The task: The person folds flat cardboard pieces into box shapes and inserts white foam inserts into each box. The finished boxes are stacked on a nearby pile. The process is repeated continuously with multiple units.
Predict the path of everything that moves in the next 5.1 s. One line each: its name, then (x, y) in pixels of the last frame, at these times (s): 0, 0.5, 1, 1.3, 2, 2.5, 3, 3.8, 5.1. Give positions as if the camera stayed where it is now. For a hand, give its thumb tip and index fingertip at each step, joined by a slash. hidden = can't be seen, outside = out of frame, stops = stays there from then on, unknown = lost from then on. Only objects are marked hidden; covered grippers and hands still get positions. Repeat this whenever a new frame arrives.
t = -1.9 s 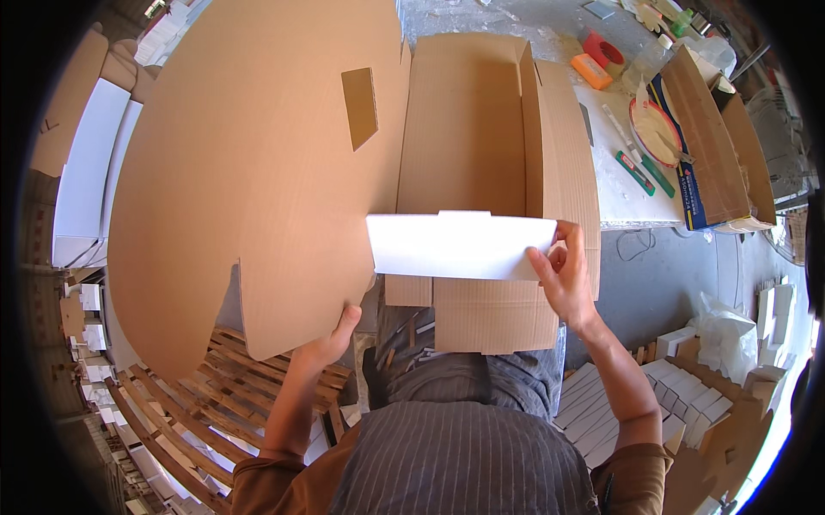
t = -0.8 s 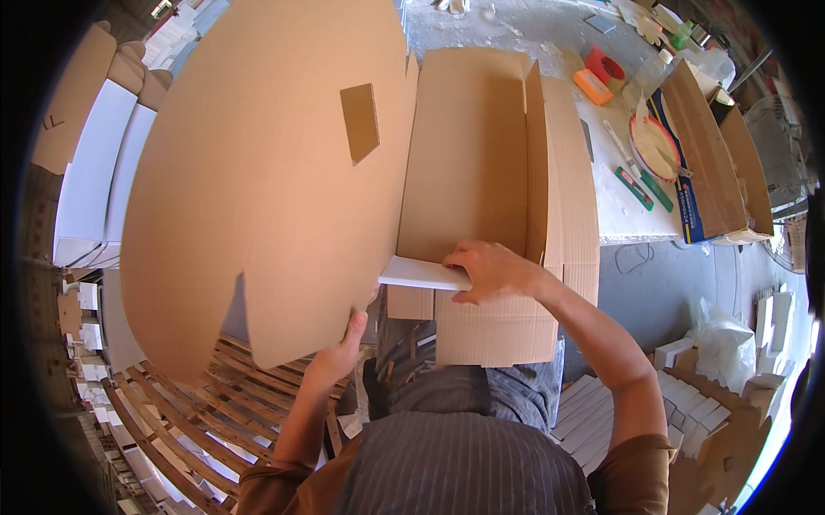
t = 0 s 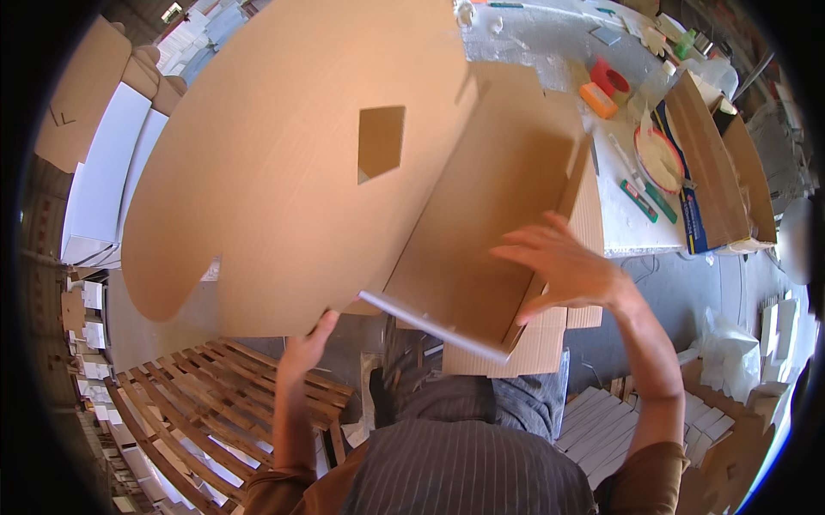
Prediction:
cardboard box with diamond cutout: (412, 200) (508, 154) (507, 181) (505, 176) (533, 198) (529, 204) (534, 203) (534, 188) hidden
left hand: (333, 310)/(341, 297) (331, 254)/(298, 222) (456, 347)/(461, 319) (436, 376)/(443, 347) (397, 303)/(412, 292) (383, 329)/(392, 300) (389, 283)/(384, 262) (454, 298)/(459, 268) unknown
right hand: (524, 316)/(505, 256) (525, 296)/(532, 286) (593, 326)/(633, 306) (572, 268)/(574, 253) (555, 306)/(533, 287) (555, 313)/(548, 304) (534, 338)/(547, 344) (549, 316)/(550, 295) (587, 291)/(548, 263)

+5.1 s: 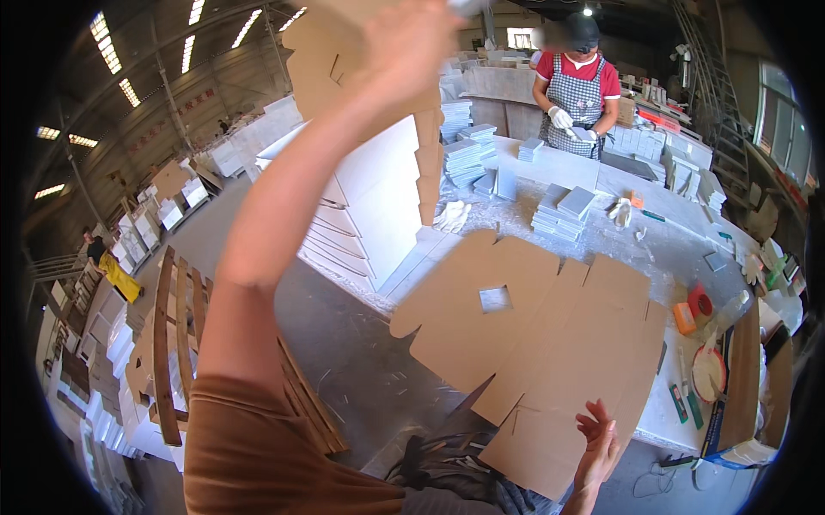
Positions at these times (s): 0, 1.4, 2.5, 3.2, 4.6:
cardboard box with diamond cutout: (361, 32) (341, 116) stops
cardboard box with diamond cutout: (541, 341) (541, 341) (541, 341) (536, 316) (532, 338)
left hand: (450, 30)/(441, 21) (451, 329)/(451, 306) (507, 444)/(514, 435) (438, 344)/(453, 346) (507, 385)/(503, 377)
right hand: (616, 418)/(599, 399) (613, 454)/(636, 443) (618, 436)/(626, 432) (582, 414)/(597, 401) (590, 427)/(598, 422)

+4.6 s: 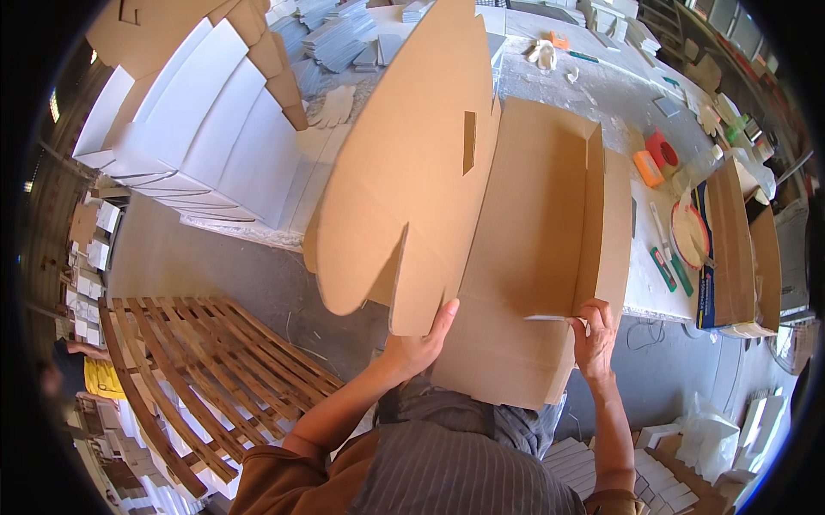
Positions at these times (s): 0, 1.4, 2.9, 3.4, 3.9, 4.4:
cardboard box with diamond cutout: (470, 219) (458, 226) (513, 211) (456, 203) (453, 207) (470, 195)
left hand: (453, 306)/(445, 295) (430, 311)/(437, 290) (447, 322)/(446, 281) (427, 323)/(426, 315) (430, 320)/(427, 305) (440, 312)/(437, 295)
right hand: (572, 320)/(581, 314) (533, 385)/(539, 344) (584, 312)/(596, 287) (575, 296)/(589, 269) (522, 320)/(532, 298) (508, 317)/(507, 297)

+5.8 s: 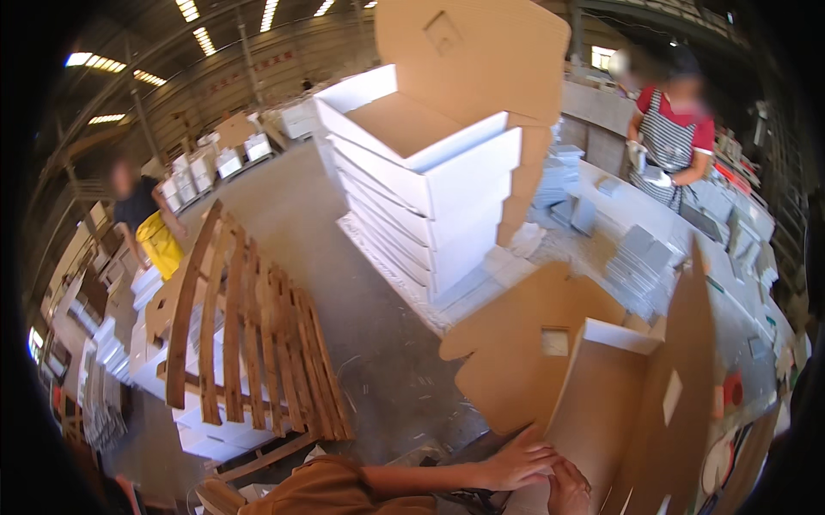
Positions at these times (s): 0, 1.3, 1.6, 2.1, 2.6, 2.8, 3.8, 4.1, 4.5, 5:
cardboard box with diamond cutout: (644, 412) (632, 415) (624, 420) (621, 407) (625, 408) (624, 409) (624, 396) (625, 393) (627, 396) (633, 416)
left hand: (541, 481)/(558, 461) (514, 468)/(527, 458) (514, 447)/(523, 441) (488, 448)/(513, 444) (484, 430)/(505, 422) (489, 421)/(502, 409) (527, 448)/(539, 434) (531, 442)/(537, 439) (531, 450)/(532, 441) (515, 497)/(528, 468)
right hand: (559, 469)/(561, 457) (627, 484)/(637, 471) (613, 487)/(614, 483) (606, 485)/(597, 469) (595, 488)/(602, 475) (585, 495)/(590, 488) (581, 487)/(585, 475) (585, 484)/(588, 472) (591, 490)/(595, 481) (628, 503)/(623, 491)

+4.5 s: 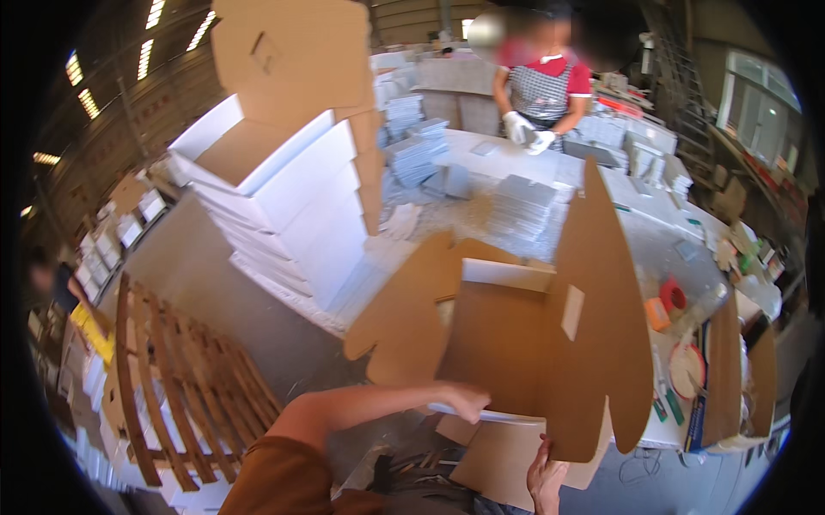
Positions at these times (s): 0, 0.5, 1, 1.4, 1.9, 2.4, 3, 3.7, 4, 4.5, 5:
cardboard box with diamond cutout: (552, 341) (563, 358) (615, 229) outside (251, 66) (256, 93) (271, 83) (289, 96) (279, 105) stops
left hand: (473, 420)/(472, 411) (472, 470)/(475, 439) (480, 388)/(495, 365) (322, 80)/(296, 87) (288, 116)/(270, 121) (293, 136)/(290, 120) (286, 107)/(278, 120) (263, 141)/(262, 143) (300, 103)/(304, 90) (440, 442)/(444, 418) (456, 471)/(467, 463)
right hand: (550, 442)/(552, 431) (598, 444)/(589, 433) (625, 441)/(621, 402) (570, 440)/(547, 419) (514, 435)/(500, 420) (506, 430)/(494, 421) (540, 443)/(530, 434) (517, 420)/(508, 413) (572, 450)/(570, 442) (586, 455)/(609, 448) (588, 458)/(612, 450)

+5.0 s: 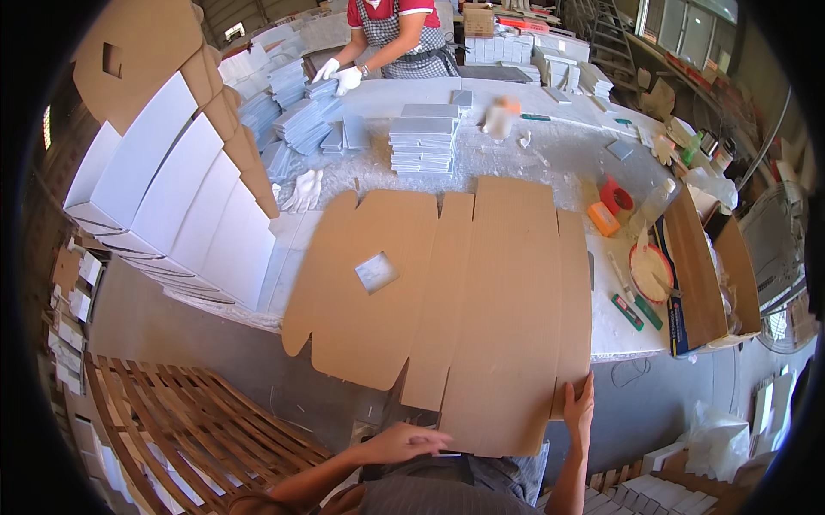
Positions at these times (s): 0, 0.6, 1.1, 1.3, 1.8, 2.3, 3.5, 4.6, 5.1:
cardboard box with diamond cutout: (449, 303) (449, 303) (444, 303) (437, 302) (424, 308) (427, 297) (428, 304) (428, 295) (433, 285)
left hand: (434, 439)/(442, 427) (362, 386)/(362, 374) (348, 364)/(356, 359) (367, 355)/(372, 349) (384, 381)/(387, 377) (397, 375)/(398, 367) (396, 381)/(424, 373) (384, 391)/(381, 381) (393, 391)/(390, 383)
right hand: (571, 385)/(594, 371) (569, 385)/(590, 373) (571, 384)/(591, 373) (575, 379)/(588, 373) (552, 375)/(553, 380) (519, 383)/(517, 360) (519, 423)/(516, 388) (536, 387)/(533, 365) (532, 355)/(554, 328)

